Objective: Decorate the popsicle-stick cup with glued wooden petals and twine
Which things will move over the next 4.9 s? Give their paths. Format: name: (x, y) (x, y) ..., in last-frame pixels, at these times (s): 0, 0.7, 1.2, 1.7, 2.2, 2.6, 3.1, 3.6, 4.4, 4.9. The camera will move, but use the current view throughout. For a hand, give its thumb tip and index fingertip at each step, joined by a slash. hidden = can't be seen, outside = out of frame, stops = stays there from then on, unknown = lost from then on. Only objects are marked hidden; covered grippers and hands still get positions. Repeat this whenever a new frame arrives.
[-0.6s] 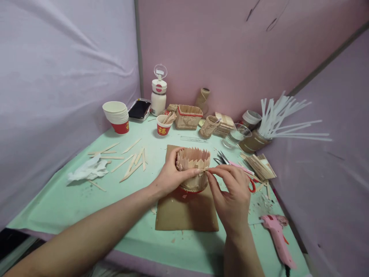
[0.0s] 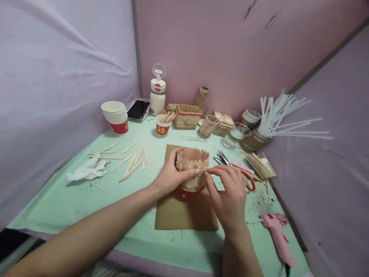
left hand: (200, 170)/(186, 149) (201, 171)/(186, 148) (200, 174)/(186, 148) (193, 161)/(183, 150) (188, 154)/(185, 150) (184, 149)/(179, 142) (188, 165)/(183, 167) (189, 165)/(186, 170) (189, 169)/(188, 177) (191, 168)/(193, 173)
right hand: (207, 173)/(207, 173) (206, 170)/(207, 178) (204, 169)/(212, 167) (213, 169)/(217, 161) (192, 182)/(210, 158) (201, 179)/(214, 161) (196, 185)/(211, 162) (198, 185)/(211, 162) (199, 188)/(208, 163) (196, 165)/(194, 168)

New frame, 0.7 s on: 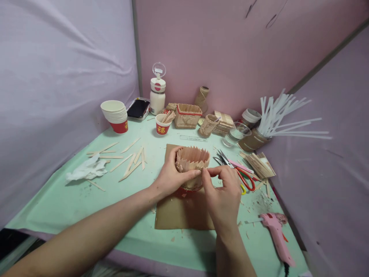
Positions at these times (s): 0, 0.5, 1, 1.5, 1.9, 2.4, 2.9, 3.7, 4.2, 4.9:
left hand: (201, 170)/(186, 148) (201, 173)/(186, 148) (193, 161)/(184, 150) (188, 153)/(185, 150) (184, 149)/(179, 141) (188, 165)/(184, 167) (189, 165)/(186, 170) (189, 169)/(188, 177) (192, 167)/(193, 173) (191, 165)/(192, 171)
right hand: (206, 169)/(207, 178) (205, 169)/(212, 167) (213, 169)/(217, 161) (192, 182)/(210, 157) (201, 178)/(215, 160) (196, 185)/(211, 161) (198, 185)/(211, 161) (199, 188)/(208, 163) (197, 164)/(194, 168) (200, 167)/(191, 166)

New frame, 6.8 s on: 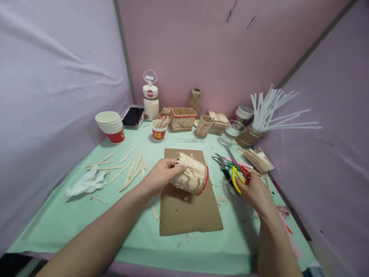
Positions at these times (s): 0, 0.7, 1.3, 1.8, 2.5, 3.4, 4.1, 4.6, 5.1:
popsicle-stick cup with red base: (190, 174) (189, 162) (192, 166) (193, 167) (194, 167) (192, 167) (192, 168) (194, 171) (196, 171)
scissors with yellow and red handles: (238, 174) (218, 188) (218, 189) (217, 192) (216, 198) (239, 179) (242, 184) stops
left hand: (190, 167)/(189, 170) (186, 158)/(190, 160) (191, 162)/(194, 166) (193, 165)/(196, 168) (193, 167)/(195, 172) (194, 167)/(195, 162) (200, 173)/(202, 169) (194, 168)/(200, 172) (194, 170)/(198, 175)
right hand: (234, 177)/(241, 178) (213, 199)/(222, 185) (214, 198)/(220, 187) (212, 202)/(216, 189) (212, 204)/(216, 199) (241, 183)/(248, 188) (199, 171)/(191, 167) (200, 177)/(194, 171) (200, 181)/(195, 170)

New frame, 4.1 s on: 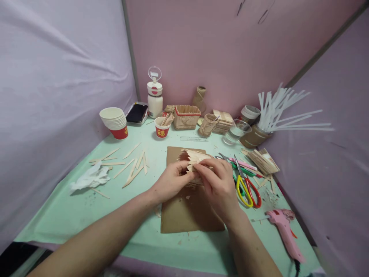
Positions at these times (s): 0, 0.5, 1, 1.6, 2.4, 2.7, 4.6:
popsicle-stick cup with red base: (195, 166) (197, 169) stops
pink hot glue gun: (284, 228) (284, 228) (284, 228) (284, 228) (298, 222) (279, 214) hidden
left hand: (203, 172)/(205, 168) (197, 167)/(204, 171) (197, 168)/(201, 174) (196, 166)/(198, 172) (198, 168)/(200, 167) (196, 168)/(199, 168) (195, 165)/(193, 177)
right hand: (203, 170)/(194, 166) (203, 176)/(197, 170) (203, 180)/(198, 169) (260, 197)/(260, 187) (283, 219)/(286, 228) (272, 227)/(260, 213) unknown

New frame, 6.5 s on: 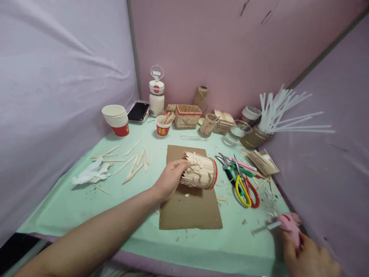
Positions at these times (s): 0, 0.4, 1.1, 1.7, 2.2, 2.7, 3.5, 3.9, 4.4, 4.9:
popsicle-stick cup with red base: (199, 170) (200, 171) (196, 169) (198, 170) (199, 169) (199, 169) (196, 168) (195, 166) (195, 170) (226, 159)
pink hot glue gun: (291, 227) (288, 230) (284, 234) stops
left hand: (195, 161)/(194, 171) (194, 164)/(195, 174) (196, 166)/(197, 174) (196, 167)/(196, 174) (194, 166)/(194, 173) (193, 167)/(197, 166) (191, 166)/(195, 162) (191, 164)/(194, 157) (191, 161)/(195, 160) (186, 154)/(184, 155)
right hand: (283, 230)/(288, 232) (254, 195)/(253, 189) (202, 172)/(197, 171) (202, 178)/(197, 171) (218, 174)/(222, 160) (207, 177)/(212, 163) (201, 179)/(210, 161) (200, 182)/(217, 158) (198, 189)/(215, 156) (227, 172)/(235, 154)

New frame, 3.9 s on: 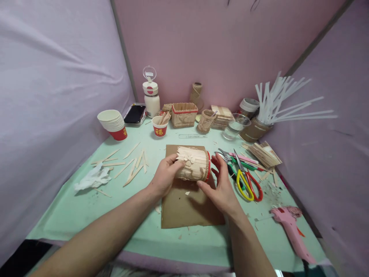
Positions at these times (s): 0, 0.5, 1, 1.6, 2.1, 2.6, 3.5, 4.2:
popsicle-stick cup with red base: (193, 164) (192, 168) (223, 155) (218, 155) (212, 148) (183, 140) (155, 125) hidden
left hand: (187, 162)/(190, 155) (187, 159)/(192, 158) (181, 153)/(180, 154) (160, 136)/(164, 137) (170, 142)/(168, 141) (175, 150)/(185, 144) (141, 128)/(164, 128) unknown
right hand: (198, 180)/(214, 154) (196, 186)/(212, 153) (224, 167)/(232, 149) (222, 166)/(228, 149) (201, 166)/(235, 145) (175, 157)/(201, 141) unknown

